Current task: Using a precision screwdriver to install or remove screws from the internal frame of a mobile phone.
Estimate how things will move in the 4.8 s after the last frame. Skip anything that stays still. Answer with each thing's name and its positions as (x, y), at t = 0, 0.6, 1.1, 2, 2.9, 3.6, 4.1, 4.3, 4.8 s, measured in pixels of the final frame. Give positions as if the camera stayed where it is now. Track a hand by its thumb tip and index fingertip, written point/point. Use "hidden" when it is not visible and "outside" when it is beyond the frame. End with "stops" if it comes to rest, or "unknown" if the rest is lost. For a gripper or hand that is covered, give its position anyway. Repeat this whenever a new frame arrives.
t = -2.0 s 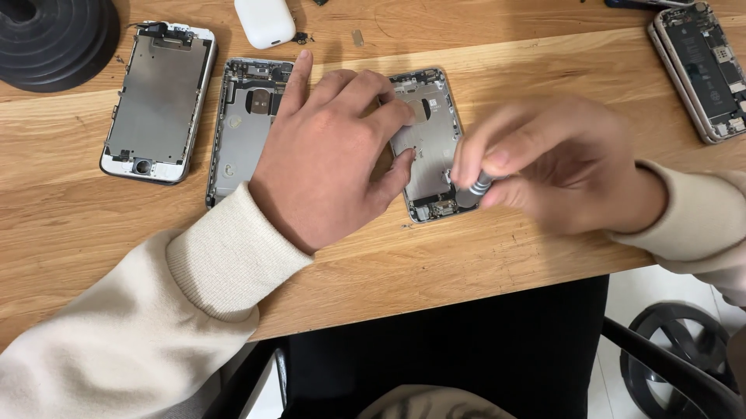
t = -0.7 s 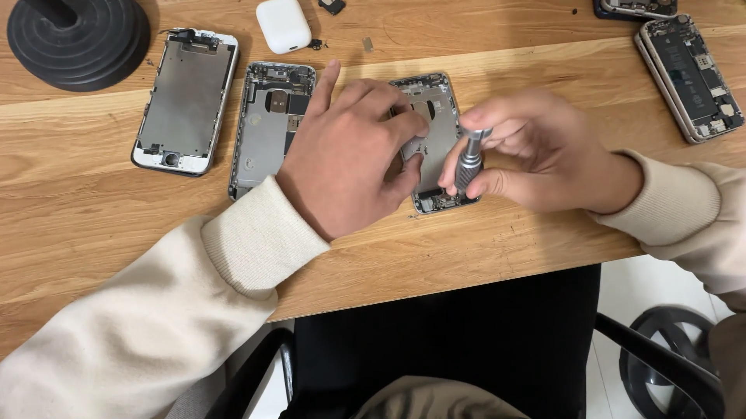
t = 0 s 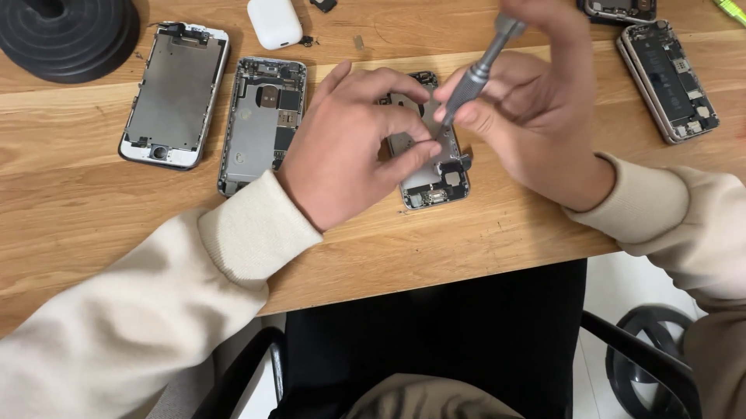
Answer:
gray metal precision screwdriver: (477, 74) (444, 169) (448, 186) (451, 182) (447, 182) (447, 184) (441, 173) (462, 117) (476, 86)
left hand: (442, 156)/(433, 146) (412, 154)/(409, 111) (410, 155)/(406, 115) (412, 155)/(406, 112) (412, 156)/(406, 111) (411, 155)/(407, 110) (410, 156)/(407, 112) (413, 154)/(419, 138) (422, 155)/(420, 151)
right hand: (450, 111)/(503, 16) (440, 203)/(445, 136) (458, 231)/(461, 177) (457, 178)/(457, 166) (450, 228)/(456, 169) (448, 230)/(454, 174) (438, 205)/(441, 144) (449, 150)/(486, 64) (459, 122)/(506, 33)

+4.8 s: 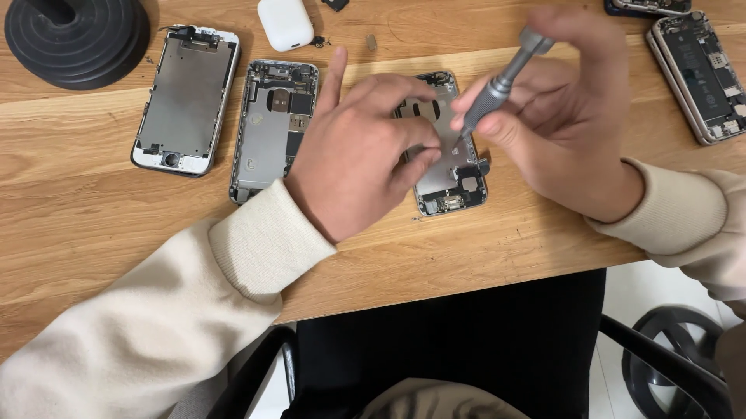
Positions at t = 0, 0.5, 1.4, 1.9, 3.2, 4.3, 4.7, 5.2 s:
gray metal precision screwdriver: (498, 90) (454, 167) (450, 188) (449, 185) (446, 170) (483, 109) (497, 60) (522, 37)
left hand: (437, 160)/(435, 155) (431, 161)/(431, 120) (430, 161)/(428, 121) (428, 165)/(427, 123) (430, 162)/(426, 123) (434, 166)/(442, 147) (448, 156)/(440, 149) (436, 155)/(430, 144)
right hand: (478, 126)/(533, 32) (447, 201)/(465, 133) (459, 180)/(450, 170) (448, 228)/(459, 164) (443, 195)/(449, 141) (463, 139)/(513, 41) (473, 96)/outside (489, 71)/outside

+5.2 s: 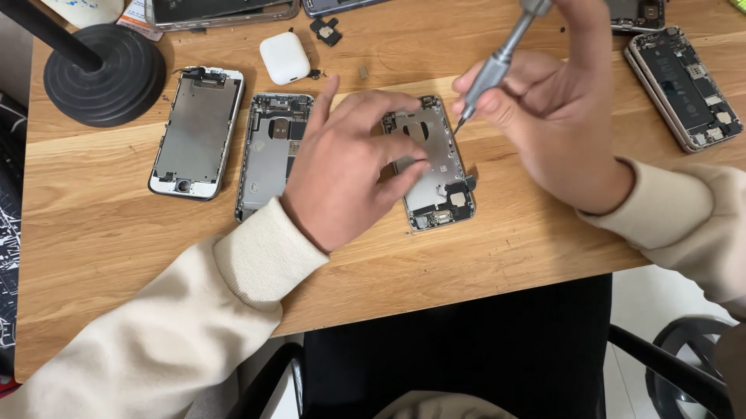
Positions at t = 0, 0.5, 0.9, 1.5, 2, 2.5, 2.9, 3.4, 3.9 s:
gray metal precision screwdriver: (499, 63) (470, 135) (454, 189) (443, 201) (449, 208) (442, 210) (443, 208) (445, 212) (441, 207)
left hand: (429, 172)/(423, 162) (430, 248)/(437, 207) (416, 234)/(423, 192) (380, 194)/(389, 207) (382, 192)/(387, 208) (384, 187)/(398, 207) (384, 188)/(411, 199) (384, 187)/(398, 205) (386, 187)/(406, 203)
right hand: (473, 94)/outside (458, 175)/(483, 79) (451, 224)/(453, 159) (446, 222)/(442, 185) (461, 206)/(461, 197) (460, 207)/(446, 197) (462, 243)/(451, 201) (450, 203)/(449, 203) (461, 233)/(445, 197)

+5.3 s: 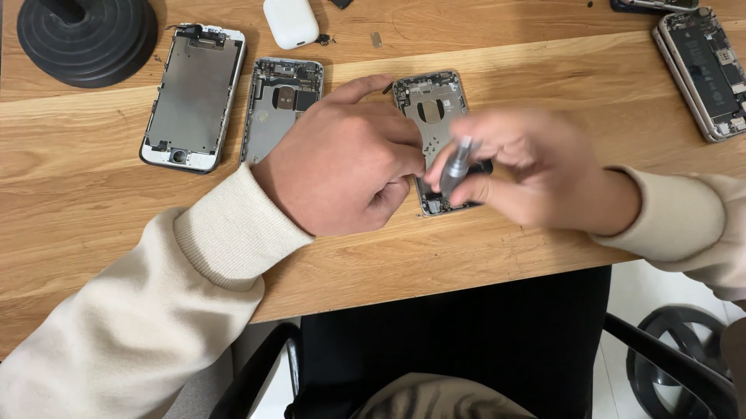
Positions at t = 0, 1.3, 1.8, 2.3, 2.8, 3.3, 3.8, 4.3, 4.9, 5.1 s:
gray metal precision screwdriver: (457, 168) (488, 174) (485, 181) (497, 187) (491, 187) (488, 192) (488, 184) (489, 135) (476, 166) (488, 114)
left hand: (395, 169)/(413, 184) (425, 177)/(424, 112) (424, 176)/(424, 118) (424, 176)/(421, 119) (424, 176)/(423, 116) (424, 176)/(426, 113) (425, 177)/(424, 115) (427, 178)/(426, 115) (423, 177)/(427, 114) (441, 176)/(450, 141)
right hand: (446, 203)/(443, 137) (486, 210)/(499, 142) (485, 216)/(493, 152) (517, 186)/(512, 166) (490, 224)/(511, 166) (515, 173)/(500, 180) (490, 217)/(505, 161) (482, 174)/(501, 85) (473, 201)/(473, 126) (468, 143)/(514, 47)

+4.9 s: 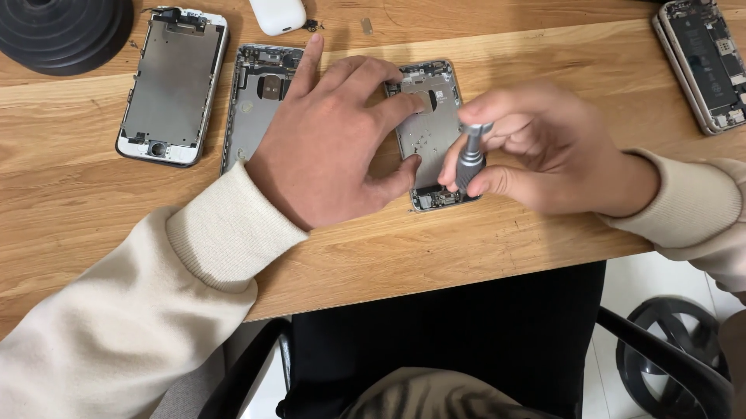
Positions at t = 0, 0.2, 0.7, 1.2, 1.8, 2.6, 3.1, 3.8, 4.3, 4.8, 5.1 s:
gray metal precision screwdriver: (471, 158) (484, 103) (512, 31) (521, 7) (518, 14) (505, 161) (507, 171) (508, 175) (511, 171) (516, 172) (504, 150)
left hand: (417, 170)/(421, 104) (435, 168)/(444, 132) (426, 145)/(426, 130) (402, 140)/(407, 113) (400, 142)/(400, 116) (417, 170)/(413, 100) stops
right hand: (468, 195)/(468, 116) (464, 134)/(512, 31) (517, 34)/outside (528, 5)/outside (523, 14)/outside (505, 201)/(516, 129) (509, 207)/(520, 149) (513, 201)/(524, 158) (535, 213)/(540, 153) (577, 206)/(533, 160) (501, 184)/(509, 112)

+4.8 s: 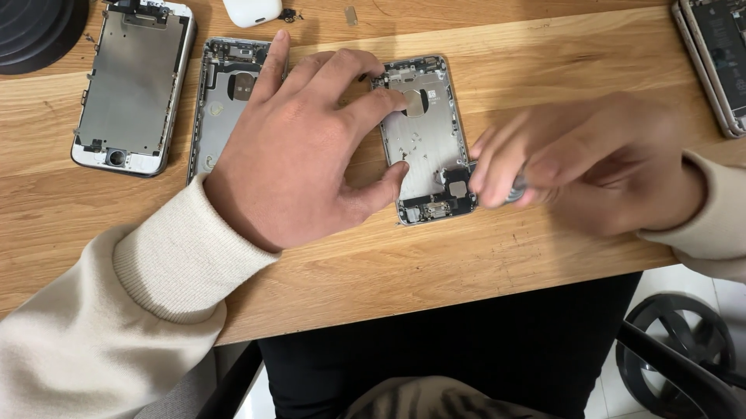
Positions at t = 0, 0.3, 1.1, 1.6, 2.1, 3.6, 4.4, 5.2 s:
gray metal precision screwdriver: (513, 189) (500, 161) (445, 105) (439, 104) (478, 75) (488, 58) (493, 55) (499, 55)
left hand: (401, 176)/(401, 99) (401, 177)/(400, 100) (403, 180)/(399, 112) (404, 187)/(401, 123) (435, 185)/(428, 151) (433, 168)/(421, 147) (438, 161)/(420, 153) (431, 160)/(425, 149)
right hand: (582, 230)/(532, 177) (497, 198)/(505, 120) (433, 154)/(447, 47) (436, 155)/(445, 51) (450, 127)/outside (449, 114)/outside (440, 110)/outside (444, 113)/outside

